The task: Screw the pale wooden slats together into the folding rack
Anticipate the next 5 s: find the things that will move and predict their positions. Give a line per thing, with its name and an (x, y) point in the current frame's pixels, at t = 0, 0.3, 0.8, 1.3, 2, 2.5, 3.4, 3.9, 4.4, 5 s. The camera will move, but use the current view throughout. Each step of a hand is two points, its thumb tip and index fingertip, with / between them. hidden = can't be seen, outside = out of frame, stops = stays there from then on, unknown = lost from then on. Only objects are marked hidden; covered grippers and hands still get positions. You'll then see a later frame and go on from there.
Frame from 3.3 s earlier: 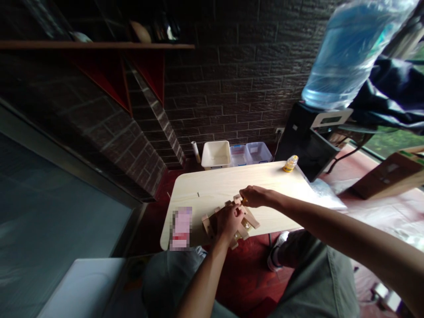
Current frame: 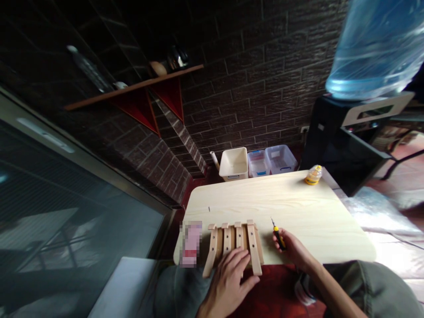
yellow and black screwdriver: (278, 234) (278, 235) (269, 243) (270, 244) (277, 232) (278, 225) (279, 233) (280, 244) (279, 243) (275, 244)
small dark screw: (209, 209) (209, 209) (209, 209) (209, 209) (209, 209) (213, 211) (226, 215) hidden hidden hidden
left hand: (255, 280)/(253, 257) (241, 280)/(239, 260) (241, 278)/(241, 269) (242, 281)/(244, 271) (200, 209)/(202, 210) (210, 207)/(211, 206) (224, 215)/(225, 210) (251, 248)/(257, 245) (255, 248)/(260, 246) (255, 246)/(259, 245)
right hand: (280, 231)/(276, 235) (280, 232)/(275, 236) (272, 242)/(268, 242) (271, 243)/(268, 246) (279, 232)/(275, 232) (281, 225)/(276, 225) (283, 233)/(278, 234) (283, 244)/(281, 246) (281, 242)/(280, 245) (278, 244)/(275, 246)

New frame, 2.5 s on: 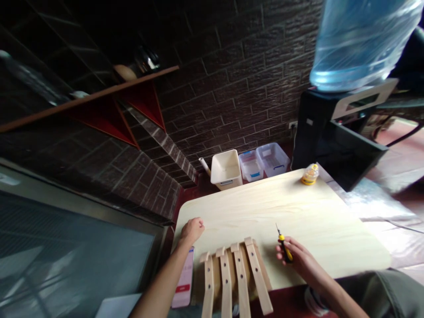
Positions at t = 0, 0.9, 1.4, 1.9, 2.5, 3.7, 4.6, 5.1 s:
yellow and black screwdriver: (283, 244) (286, 255) (289, 271) (288, 271) (283, 273) (277, 259) (283, 261) (283, 262)
small dark screw: (204, 236) (218, 252) hidden hidden hidden (246, 261) (259, 267) hidden
left hand: (202, 228)/(203, 226) (215, 253)/(217, 243) (255, 293)/(262, 287) (260, 288)/(265, 283) (259, 286)/(264, 282) (242, 265)/(245, 263) (256, 269)/(261, 270) (257, 273)/(264, 274)
right hand: (286, 244)/(281, 244) (290, 256)/(285, 257) (293, 271)/(290, 273) (291, 271)/(289, 273) (287, 274)/(284, 275) (272, 263)/(271, 271) (277, 266)/(275, 271) (277, 269)/(276, 276)

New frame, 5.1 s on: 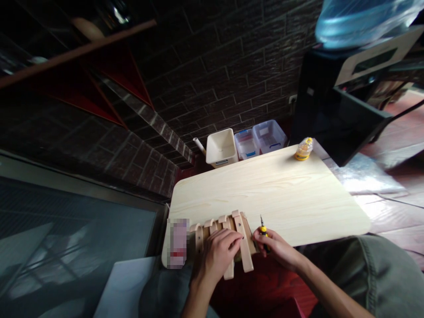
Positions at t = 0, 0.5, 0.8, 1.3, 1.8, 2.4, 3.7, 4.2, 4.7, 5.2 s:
yellow and black screwdriver: (264, 231) (262, 230) (262, 230) (263, 229) (263, 230) (245, 230) (242, 239) (242, 240) stops
left hand: (238, 240)/(244, 240) (239, 241)/(245, 240) (239, 241)/(245, 241) (240, 240)/(245, 239) (239, 240)/(245, 239) (233, 244)/(239, 245) (233, 251)/(235, 255) (234, 251)/(235, 255) (236, 252)/(237, 255) (230, 256)/(239, 253)
right hand: (257, 236)/(257, 242) (256, 235)/(256, 242) (256, 236)/(256, 241) (256, 236)/(254, 240) (256, 238)/(256, 241) (236, 246)/(242, 241) (233, 256)/(238, 250) (234, 254)/(236, 250) (235, 257)/(237, 250) (235, 261)/(238, 254)

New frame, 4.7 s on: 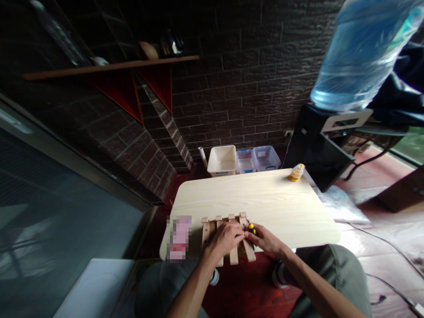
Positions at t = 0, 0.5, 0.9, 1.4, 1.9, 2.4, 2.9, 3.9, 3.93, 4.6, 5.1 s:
right hand: (247, 237)/(246, 236) (248, 238)/(247, 238) (248, 237)/(247, 237) (248, 236)/(245, 236) (247, 236)/(245, 236) (247, 237)/(245, 237) (247, 236)/(246, 237) (247, 236)/(246, 237) (247, 236)/(246, 237) (247, 237)/(246, 237) (254, 231)/(254, 235)

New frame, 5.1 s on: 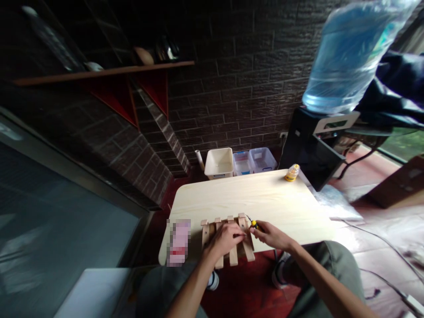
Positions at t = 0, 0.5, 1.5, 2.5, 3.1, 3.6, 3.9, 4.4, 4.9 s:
yellow and black screwdriver: (254, 223) (252, 226) (246, 233) hidden (239, 228) hidden hidden hidden hidden
left hand: (243, 237)/(246, 239) (244, 240)/(245, 238) (243, 241)/(243, 241) (242, 241)/(242, 242) (243, 239)/(242, 243) (238, 239)/(238, 244) (239, 238)/(239, 244) (240, 239)/(239, 244) (244, 239)/(244, 242)

